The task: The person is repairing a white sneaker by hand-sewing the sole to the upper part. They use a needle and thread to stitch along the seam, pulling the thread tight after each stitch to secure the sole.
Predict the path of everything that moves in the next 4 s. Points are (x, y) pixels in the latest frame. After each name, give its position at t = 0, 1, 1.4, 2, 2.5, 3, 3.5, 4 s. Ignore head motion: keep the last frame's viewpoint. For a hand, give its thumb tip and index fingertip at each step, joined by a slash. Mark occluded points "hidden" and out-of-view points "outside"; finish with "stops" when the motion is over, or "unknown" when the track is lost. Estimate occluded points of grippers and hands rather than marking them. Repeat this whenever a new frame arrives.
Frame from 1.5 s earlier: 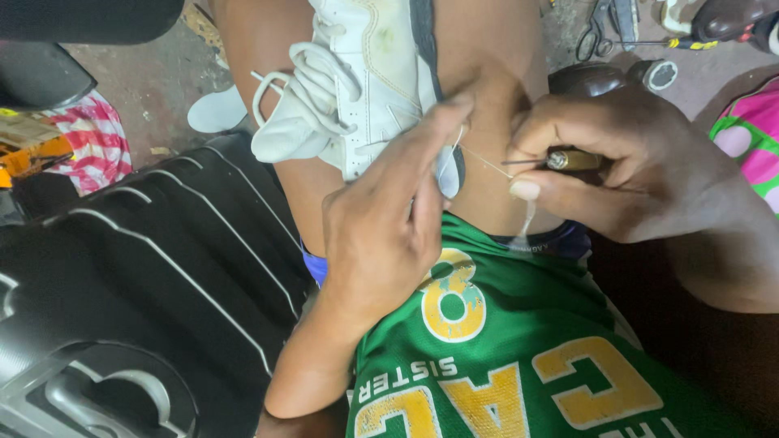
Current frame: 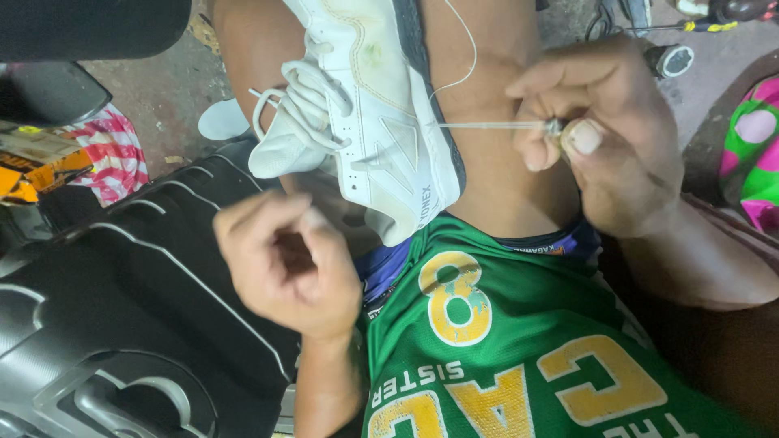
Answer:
brass-handled stitching awl: (555, 128) (484, 136) (485, 91) (530, 86) (445, 136) (599, 48) (513, 142) (504, 143)
white sewing thread: (487, 125) (444, 121) (325, 190) (462, 113) (332, 194) (474, 80) (441, 88) (441, 88)
left hand: (336, 202)/(322, 172) (352, 199)/(343, 174) (386, 180)/(390, 170) (386, 184)/(373, 146) (416, 178)/(407, 156) (406, 210)/(399, 161) (404, 169)/(405, 149) (404, 167)/(410, 151)
right hand: (551, 139)/(526, 94) (449, 184)/(456, 66) (453, 113)/(461, 76) (501, 102)/(500, 117) (404, 129)/(424, 139) outside/(576, 19) (487, 128)/(457, 108) (481, 135)/(453, 115)

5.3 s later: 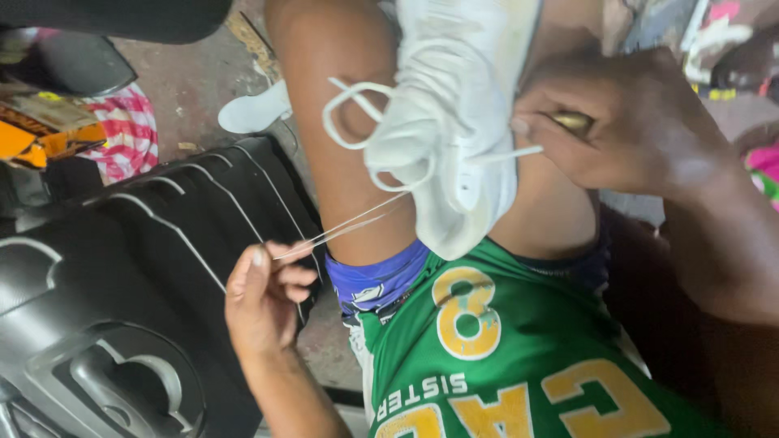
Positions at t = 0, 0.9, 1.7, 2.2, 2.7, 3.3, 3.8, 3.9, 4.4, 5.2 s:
white sneaker: (463, 97) (553, 83) (561, 95) (488, 109) (472, 105) (449, 92) (452, 97) (450, 96) (430, 103) (444, 80)
brass-handled stitching awl: (562, 120) (670, 114) (631, 122) (608, 126) (588, 124) hidden hidden hidden (525, 121) (517, 121)
white sewing thread: (347, 225) (359, 191) hidden hidden (430, 213) (506, 96) hidden hidden hidden (520, 153)
left hand: (257, 255)/(282, 253) (301, 217)/(282, 207) (438, 225)/(436, 212) (447, 225)/(447, 216) (416, 219)/(421, 225) (447, 167)/(443, 140) (466, 159)/(451, 122) (468, 161)/(451, 120) (439, 165)/(439, 136) (509, 155)/(518, 122)
right hand: (521, 125)/(527, 109) (613, 107)/(606, 112) (620, 128)/(616, 115) (562, 125)/(568, 121) (547, 125)/(550, 119) (521, 129)/(530, 116) (530, 120)/(523, 110) (530, 128)/(525, 116) (494, 142)/(571, 115) (531, 179)/(581, 152)

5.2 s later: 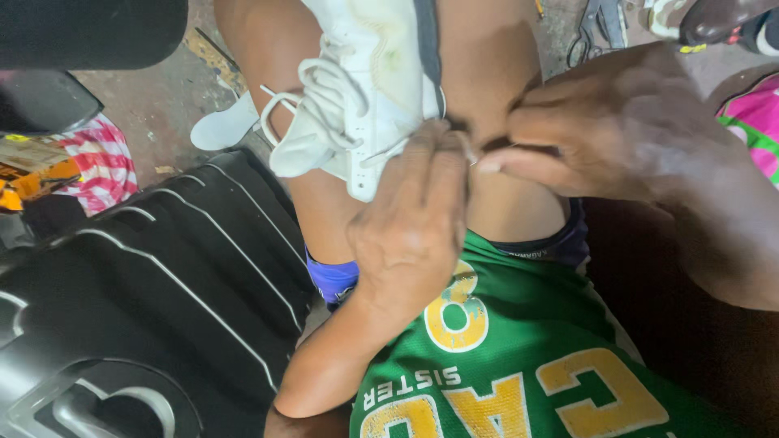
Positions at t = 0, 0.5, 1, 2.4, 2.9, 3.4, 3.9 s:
brass-handled stitching awl: (463, 117) (456, 118) (530, 124) hidden (506, 140) (489, 140) (475, 127)
white sewing thread: (469, 152) (396, 154) (435, 125) (458, 84) (464, 129) (455, 107) (318, 196)
left hand: (456, 156)/(458, 122) (384, 173)/(376, 154) (381, 169)/(380, 116) (487, 173)/(408, 66) (390, 218)/(386, 199) (389, 186)/(385, 179) (312, 228)/(298, 210)
right hand: (487, 174)/(534, 140) (455, 112)/(456, 98) (481, 147)/(484, 111) (608, 9)/(619, 11) (517, 138)/(502, 107) (424, 195)/(448, 97) (429, 188)/(450, 79)

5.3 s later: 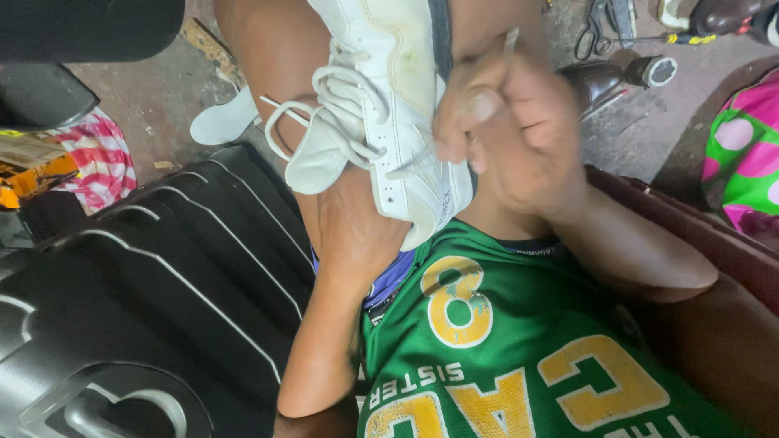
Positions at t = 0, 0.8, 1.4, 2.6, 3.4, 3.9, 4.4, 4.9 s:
brass-handled stitching awl: (505, 63) (514, 66) (527, 153) (454, 122) (507, 121) stops
left hand: (422, 176)/(413, 141) (409, 186)/(408, 148) (412, 168)/(409, 151) (420, 166)/(421, 153) (248, 287)/(237, 265) (539, 294)/(546, 274) (587, 326)/(598, 315) (341, 257)/(337, 241)
right hand: (468, 105)/(470, 118) (485, 66)/(484, 95) (498, 145)/(480, 123) (492, 131)/(467, 114) (534, 206)/(532, 162) outside outside (502, 210)/(474, 187)

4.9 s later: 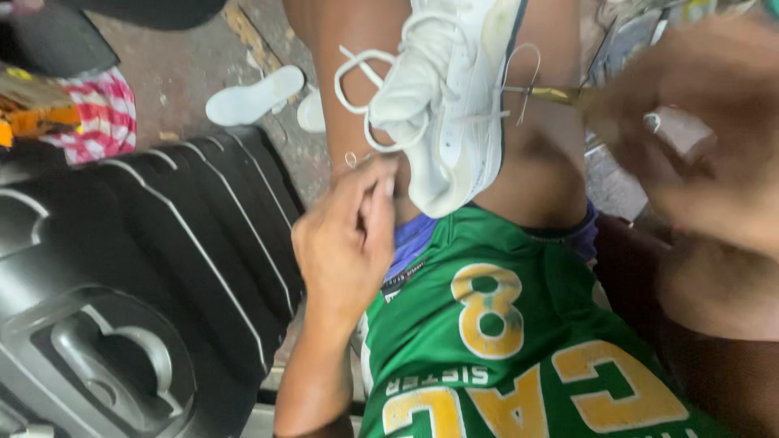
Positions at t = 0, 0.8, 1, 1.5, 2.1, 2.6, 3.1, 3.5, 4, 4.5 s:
white sneaker: (456, 71) (457, 68) (459, 68) (460, 59) (458, 52) (444, 49) (468, 28) (466, 40) (462, 35) (470, 36)
brass-handled stitching awl: (550, 94) (507, 96) (503, 100) (503, 98) (503, 95) (604, 118) (554, 161) (572, 139) (510, 139) (581, 71)
white sewing thread: (528, 49) (518, 55) (515, 56) (510, 52) (507, 58) (504, 105) (514, 78) (510, 128) (481, 140) (516, 77)
left hand: (391, 194)/(391, 177) (424, 137)/(426, 128) (442, 129)/(440, 108) (461, 124)/(459, 103) (458, 125)/(455, 96) (405, 147)/(385, 126) (491, 114)/(502, 95) (488, 147)/(496, 96) (518, 142)/(525, 23) (544, 142)/(516, 30)
right hand: (570, 143)/(551, 113) (522, 93)/(533, 74) (522, 93)/(533, 73) (536, 92)/(530, 72) (492, 102)/(537, 75) (563, 100)/(613, 98) (528, 134)/(542, 105) (550, 127)/(555, 114) (512, 125)/(530, 116) (598, 68)/(596, 69)

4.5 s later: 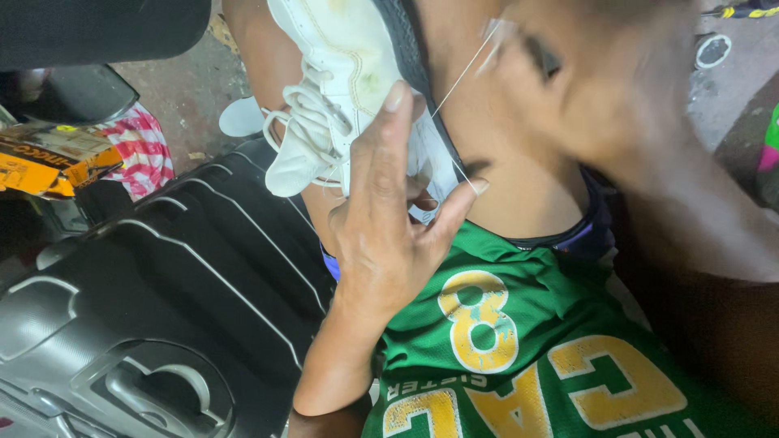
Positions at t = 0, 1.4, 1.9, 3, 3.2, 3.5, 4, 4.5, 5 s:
white sneaker: (359, 95) (372, 97) (378, 93) (381, 97) (377, 96) (377, 97) (380, 98) (386, 102) (370, 110)
brass-handled stitching awl: (538, 55) (472, 133) (519, 120) (522, 121) (465, 109) (450, 114) (504, 141) (550, 117) (450, 139)
white sewing thread: (456, 85) (313, 207) (451, 116) (450, 120) (434, 101) (435, 106) (452, 129) (464, 125) hidden
left hand: (479, 182)/(390, 102) (278, 224)/(292, 256) (392, 187)/(384, 158) (373, 178)/(368, 204) (370, 181)/(373, 198) (369, 178)/(375, 193) (375, 180)/(352, 194) (407, 187)/(392, 151) (408, 181)/(394, 149)
right hand: (537, 75)/(534, 78) (399, 188)/(425, 87) (497, 153)/(479, 78) (471, 119)/(483, 106) (465, 97)/(462, 88) (449, 101)/(453, 95) (478, 150)/(480, 130) (489, 127)/(499, 116) (416, 132)/(436, 132)

